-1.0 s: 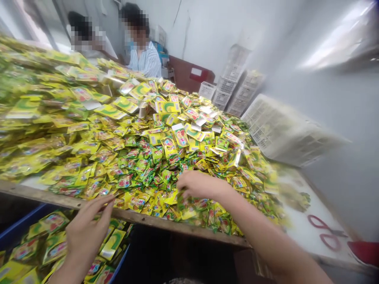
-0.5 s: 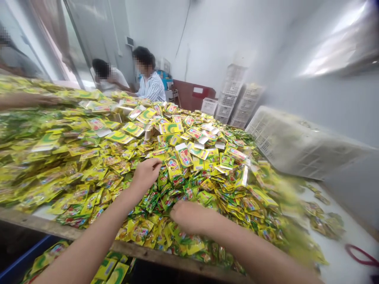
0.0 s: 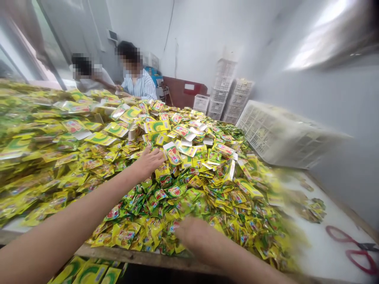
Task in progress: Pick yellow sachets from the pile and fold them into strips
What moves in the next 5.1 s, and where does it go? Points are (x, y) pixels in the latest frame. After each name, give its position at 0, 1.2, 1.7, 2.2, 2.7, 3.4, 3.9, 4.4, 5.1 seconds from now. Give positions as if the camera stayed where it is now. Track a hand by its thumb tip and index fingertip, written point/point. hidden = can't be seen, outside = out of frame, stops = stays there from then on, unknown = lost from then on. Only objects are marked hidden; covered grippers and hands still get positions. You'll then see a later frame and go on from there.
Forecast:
yellow printed carton: (162, 170) (189, 264) outside outside outside outside hidden hidden hidden
bunch of yellow-green sachets: (174, 227) (203, 241) hidden hidden hidden hidden hidden hidden hidden
bunch of yellow-green sachets: hidden hidden hidden hidden hidden hidden hidden (217, 239) (216, 223)
left hand: (153, 166)/(165, 164) (198, 272)/(195, 250) outside outside outside outside unknown
right hand: (182, 239)/(181, 240) (206, 252)/(206, 250) outside outside outside outside (199, 222)/(204, 222) (221, 233)/(221, 229) (219, 223)/(221, 218)

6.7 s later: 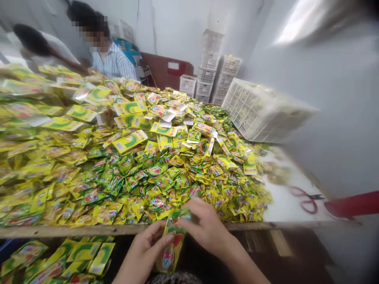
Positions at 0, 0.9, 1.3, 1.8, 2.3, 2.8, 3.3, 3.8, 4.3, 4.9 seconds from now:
yellow printed carton: (170, 248) (170, 277) (167, 277) (169, 274) (169, 275) (167, 272) hidden hidden hidden hidden
yellow carton with green arc: (130, 141) (130, 141) (130, 141) (130, 141) (130, 141) (130, 141) (130, 141) (130, 141) (102, 136) (105, 137)
bunch of yellow-green sachets: hidden hidden hidden hidden hidden hidden hidden (163, 181) (165, 181) (173, 216)
left hand: (175, 236)/(179, 228) (176, 276)/(183, 252) (171, 259)/(177, 250) (168, 249)/(171, 241) (170, 257)/(174, 256) (174, 266)/(176, 261) unknown
right hand: (181, 220)/(183, 224) (167, 276)/(166, 280) (172, 264)/(173, 254) (173, 245)/(170, 246) (173, 260)/(176, 260) (174, 263)/(173, 262) (175, 164)/(170, 152) (162, 185)/(166, 174) (163, 184)/(163, 176) (179, 221)/(173, 218)

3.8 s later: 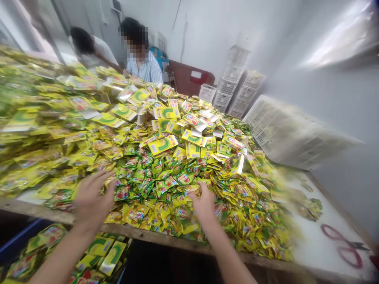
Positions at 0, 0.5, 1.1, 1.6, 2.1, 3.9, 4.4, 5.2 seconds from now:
yellow printed carton: hidden hidden (200, 269) outside outside hidden hidden hidden
yellow carton with green arc: (162, 144) (144, 135) stops
bunch of yellow-green sachets: (192, 190) (197, 190) (207, 232) (197, 263) hidden hidden hidden hidden
bunch of yellow-green sachets: hidden hidden hidden hidden hidden hidden (166, 214) (218, 171)
left hand: (130, 173)/(130, 167) (166, 139)/(163, 139) (205, 251)/(206, 247) outside/(206, 269) (203, 282)/(205, 264) unknown
right hand: (191, 194)/(195, 182) (195, 194)/(195, 185) (213, 239)/(208, 235) (204, 273)/(201, 276) (207, 274)/(205, 278) (193, 215)/(183, 214) (167, 214)/(162, 210) (218, 171)/(217, 172)

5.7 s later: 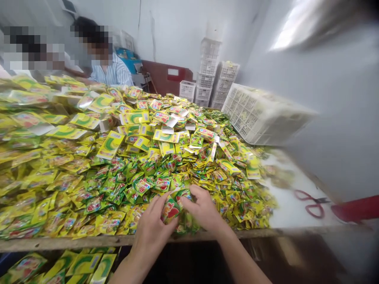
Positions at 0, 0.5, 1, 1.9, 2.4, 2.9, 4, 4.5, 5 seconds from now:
yellow printed carton: (171, 211) (177, 277) outside outside hidden hidden hidden hidden hidden
yellow printed carton: hidden hidden hidden hidden hidden hidden hidden (141, 143) (175, 205)
bunch of yellow-green sachets: hidden hidden hidden hidden hidden (165, 215) (182, 199) (189, 199) (194, 190)
left hand: (174, 212)/(172, 192) (185, 270)/(183, 260) (171, 269)/(181, 263) outside/(181, 274) unknown
right hand: (183, 198)/(185, 203) (177, 260)/(179, 261) (179, 270)/(181, 265) outside/(181, 281) (158, 212)/(158, 207) (169, 215)/(162, 213) (180, 198)/(181, 199) (185, 199)/(184, 199) (188, 188)/(186, 186)

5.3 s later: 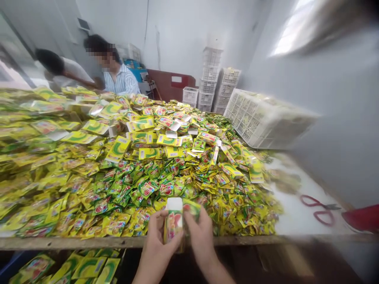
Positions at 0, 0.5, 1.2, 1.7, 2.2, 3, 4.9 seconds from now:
yellow printed carton: (174, 223) (179, 242) outside outside outside outside hidden
bunch of yellow-green sachets: (191, 211) (186, 222) (177, 258) hidden hidden hidden hidden
left hand: (179, 230)/(169, 210) (179, 248)/(176, 217) outside/(183, 273) outside/(183, 280) unknown
right hand: (189, 209)/(189, 204) (186, 229)/(188, 233) (173, 269)/(177, 257) outside (180, 269)/(181, 263) (175, 265)/(175, 265) (165, 217)/(156, 200)

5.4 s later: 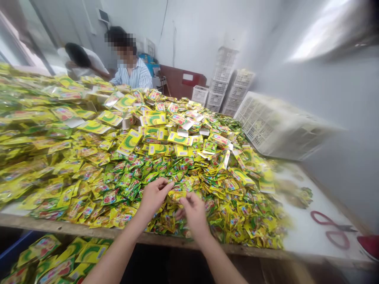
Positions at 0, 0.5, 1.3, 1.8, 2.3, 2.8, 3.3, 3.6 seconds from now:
yellow printed carton: hidden hidden (179, 127) (179, 233) outside outside outside outside
bunch of yellow-green sachets: (180, 193) (187, 193) (213, 195) (191, 210) (185, 265) hidden hidden hidden
left hand: (174, 183)/(172, 189) (188, 193)/(189, 188) (178, 135)/(174, 130) (181, 221)/(181, 216) outside/(193, 268) (179, 273)/(192, 267) (185, 280)/(183, 279) (183, 268)/(181, 274)
right hand: (183, 198)/(181, 201) (186, 198)/(188, 190) (212, 194)/(209, 193) (190, 211)/(190, 210) (190, 269)/(190, 267) (194, 275)/(195, 263) (187, 281)/(188, 274) (187, 275)/(187, 273)

